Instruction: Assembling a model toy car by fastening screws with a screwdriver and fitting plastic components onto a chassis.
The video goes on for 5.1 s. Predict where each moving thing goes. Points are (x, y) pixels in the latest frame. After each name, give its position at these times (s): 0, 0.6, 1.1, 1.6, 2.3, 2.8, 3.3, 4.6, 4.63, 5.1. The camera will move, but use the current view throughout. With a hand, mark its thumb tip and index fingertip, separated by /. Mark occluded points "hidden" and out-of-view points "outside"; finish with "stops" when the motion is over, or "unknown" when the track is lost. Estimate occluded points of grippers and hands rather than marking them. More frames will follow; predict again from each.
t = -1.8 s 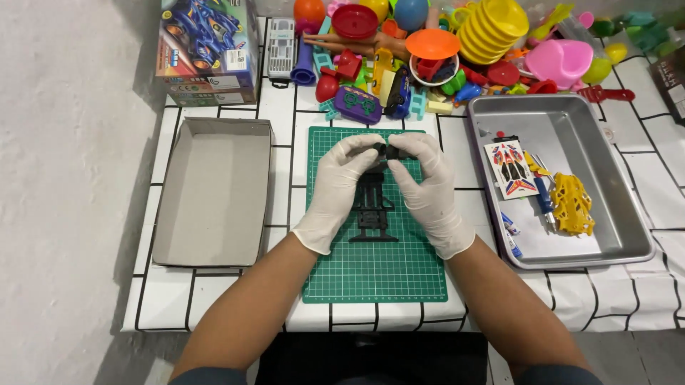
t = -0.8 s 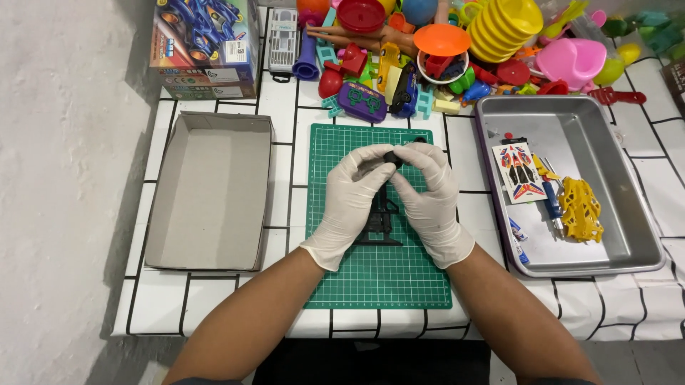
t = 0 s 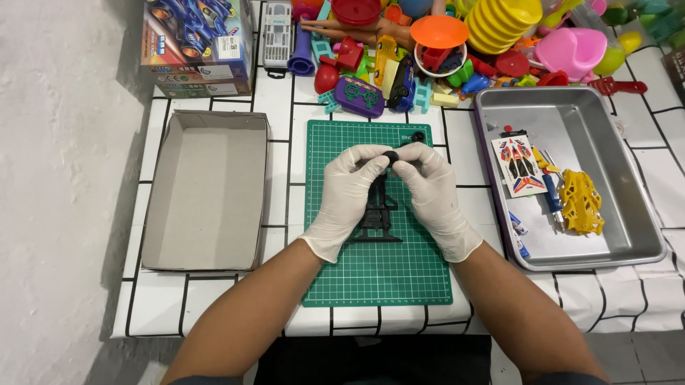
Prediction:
black toy wheel: (391, 157) (412, 142) (406, 128) (405, 137) stops
colorful sticker sheet: (518, 166) (518, 166) (518, 166) (518, 166) (518, 166) (518, 166) (518, 166) (600, 143) (590, 145) (569, 152)
left hand: (393, 156)/(392, 147) (382, 149)/(385, 139) (347, 138)/(346, 116) (346, 138)/(345, 116) (345, 136)/(345, 116) (343, 135)/(346, 114) (346, 136)/(349, 115) (343, 137)/(342, 111) (342, 137)/(341, 111) (350, 138)/(356, 119)
right hand: (394, 161)/(392, 155) (406, 149)/(410, 129) (403, 135)/(399, 119) (430, 150)/(416, 126) (421, 153)/(409, 131) (406, 156)/(402, 130) (447, 140)/(450, 136) (610, 160)/(613, 152) (605, 159)/(617, 151) (500, 182)/(494, 171)

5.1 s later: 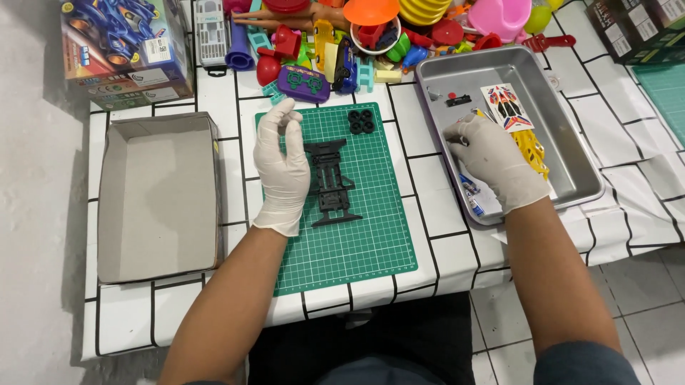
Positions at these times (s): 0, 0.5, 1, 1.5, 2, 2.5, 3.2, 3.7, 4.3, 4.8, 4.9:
small green gear: (478, 152) (478, 152) hidden hidden hidden (361, 235) stops
small silver and blue motor: (433, 95) (433, 95) (433, 95) (433, 95) (433, 95) (433, 95) (433, 95) (433, 95) (433, 91) (413, 134) (401, 154)
left hand: (289, 122)/(292, 102) (311, 124)/(314, 110) (332, 133)/(332, 119) (338, 137)/(339, 124) (343, 146)/(348, 136) (350, 150)/(353, 138) (344, 146)/(352, 134) (359, 151)/(359, 141) (422, 111)/(420, 115) (419, 137)/(412, 123) (406, 159)/(398, 138)
right hand: (452, 147)/(445, 137) (482, 150)/(479, 146) (478, 159)/(475, 152) (478, 159)/(473, 153) (435, 183)/(431, 178) (365, 240)/(361, 235) (372, 235)/(371, 229) (456, 117)/(450, 106) (435, 99)/(429, 81) (409, 142)/(416, 120) (399, 170)/(408, 138)

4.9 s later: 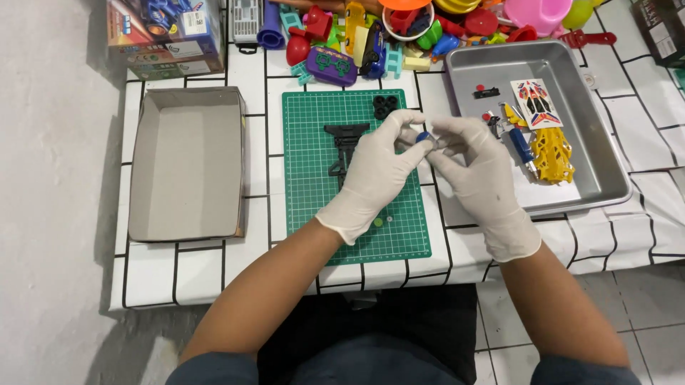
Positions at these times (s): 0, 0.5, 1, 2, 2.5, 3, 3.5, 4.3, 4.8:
small silver and blue motor: (426, 139) (374, 222) (363, 221) stops
black rectangular plastic cover: (487, 93) (487, 93) (487, 93) (490, 99) (418, 81) (333, 104) stops
narrow black plastic bracket: (493, 126) (493, 126) (493, 126) (493, 126) (493, 126) (493, 126) (493, 126) (498, 126) (372, 107)
left hand: (431, 143)/(424, 122) (378, 230)/(376, 209) (366, 228)/(363, 215) (467, 106)/(473, 103) (420, 91)/(418, 76) (325, 109)/(328, 102) (325, 110)/(326, 100) (450, 126)/(462, 113) (364, 109)/(369, 103)
right hand: (422, 155)/(435, 123) (377, 231)/(371, 212) (390, 224)/(383, 221) (497, 100)/(498, 98) (429, 72)/(427, 66) (343, 99)/(341, 98) (407, 111)/(402, 99) (500, 131)/(498, 129) (381, 119)/(377, 107)

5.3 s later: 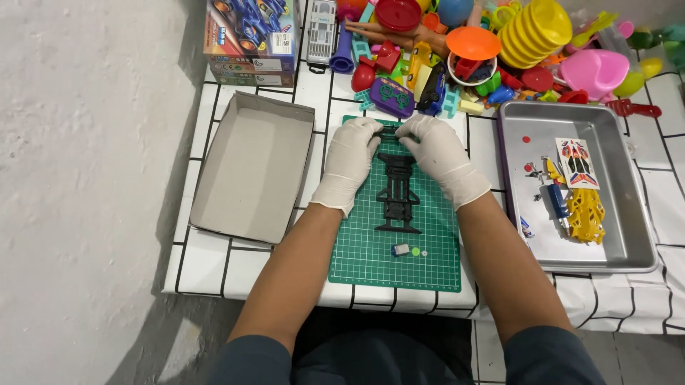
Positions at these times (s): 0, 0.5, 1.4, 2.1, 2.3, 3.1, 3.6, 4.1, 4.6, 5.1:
small metal contact strip: hidden hidden hidden hidden (536, 162) (469, 193) (422, 215) stops
left hand: (381, 137)/(385, 129) (380, 137)/(383, 130) (381, 139)/(381, 129) (375, 139)/(381, 126) (374, 138)/(381, 121) (382, 136)/(384, 122) (385, 133)/(386, 119) (464, 151)/(457, 148) (527, 172)/(523, 170) (531, 161)/(531, 167)
right hand: (402, 139)/(398, 137) (403, 140)/(399, 138) (431, 146)/(431, 132) (551, 171)/(535, 176) (543, 160)/(537, 170) (430, 207)/(434, 207) (487, 205)/(486, 195) (565, 171)/(551, 162) (542, 156)/(541, 158) (568, 179)/(564, 175)

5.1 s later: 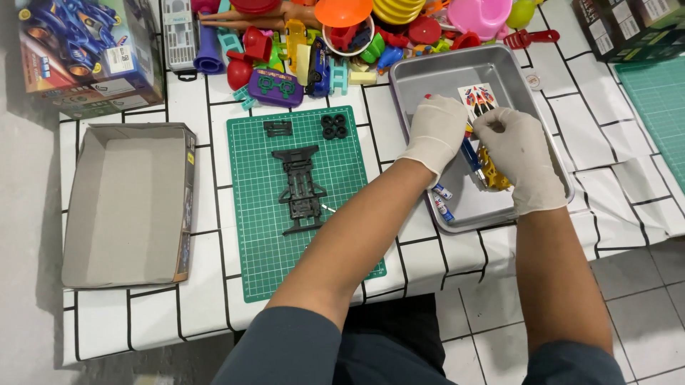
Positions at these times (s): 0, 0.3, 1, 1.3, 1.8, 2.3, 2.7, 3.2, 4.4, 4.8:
small metal contact strip: (327, 209) (327, 209) (327, 209) (327, 209) hidden hidden hidden (322, 209) (245, 186) (245, 186)
small metal contact strip: hidden hidden hidden hidden (455, 160) (285, 193) (262, 177) stops
left hand: (447, 117)/(450, 123) (452, 114)/(454, 117) (442, 131)/(449, 132) (448, 125)/(454, 131) (396, 130)/(395, 134) (267, 183)/(264, 185) (262, 184)/(258, 184) (251, 182)/(251, 173) (247, 183)/(257, 173) (250, 178)/(250, 163)
right hand: (478, 129)/(475, 126) (488, 134)/(488, 130) (495, 149)/(491, 149) (494, 153)/(490, 151) (462, 158)/(453, 155) (286, 198)/(286, 195) (275, 183)/(269, 182) (337, 208)/(331, 203) (295, 183)/(286, 177) (386, 186)/(378, 174)

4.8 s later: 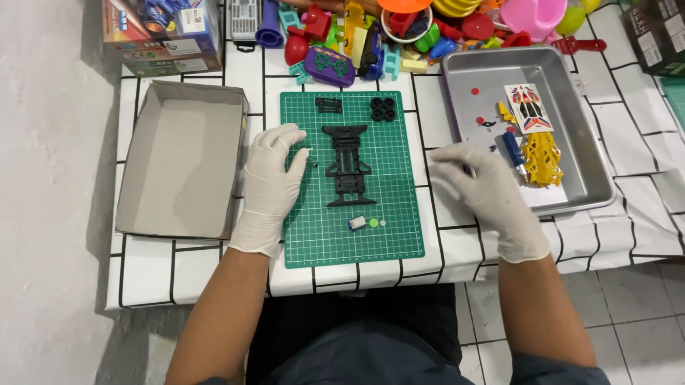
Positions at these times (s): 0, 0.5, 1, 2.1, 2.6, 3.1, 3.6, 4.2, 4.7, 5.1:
curved black plastic lever: (488, 124) (485, 126) (383, 211) (317, 130) (298, 105) stops
tiny black plastic clip: (492, 148) (492, 148) (492, 148) (492, 148) (492, 148) (491, 151) (480, 123) (351, 127) (354, 127) (349, 140)
left hand: (302, 150)/(304, 136) (364, 140)/(357, 99) (364, 151)/(353, 106) (264, 115)/(280, 96) (276, 112)/(285, 101) (328, 102)/(333, 101) (339, 119)/(342, 112) (356, 130)/(355, 127) (356, 128)/(354, 127) (352, 161)/(343, 112)
right hand: (436, 170)/(429, 157) (492, 126)/(490, 122) (392, 212)/(390, 211) (324, 133)/(327, 132) (319, 108)/(318, 105) (494, 152)/(495, 149) (491, 126)/(482, 120) (359, 128)/(353, 119) (358, 129)/(359, 121) (354, 143)/(354, 140)

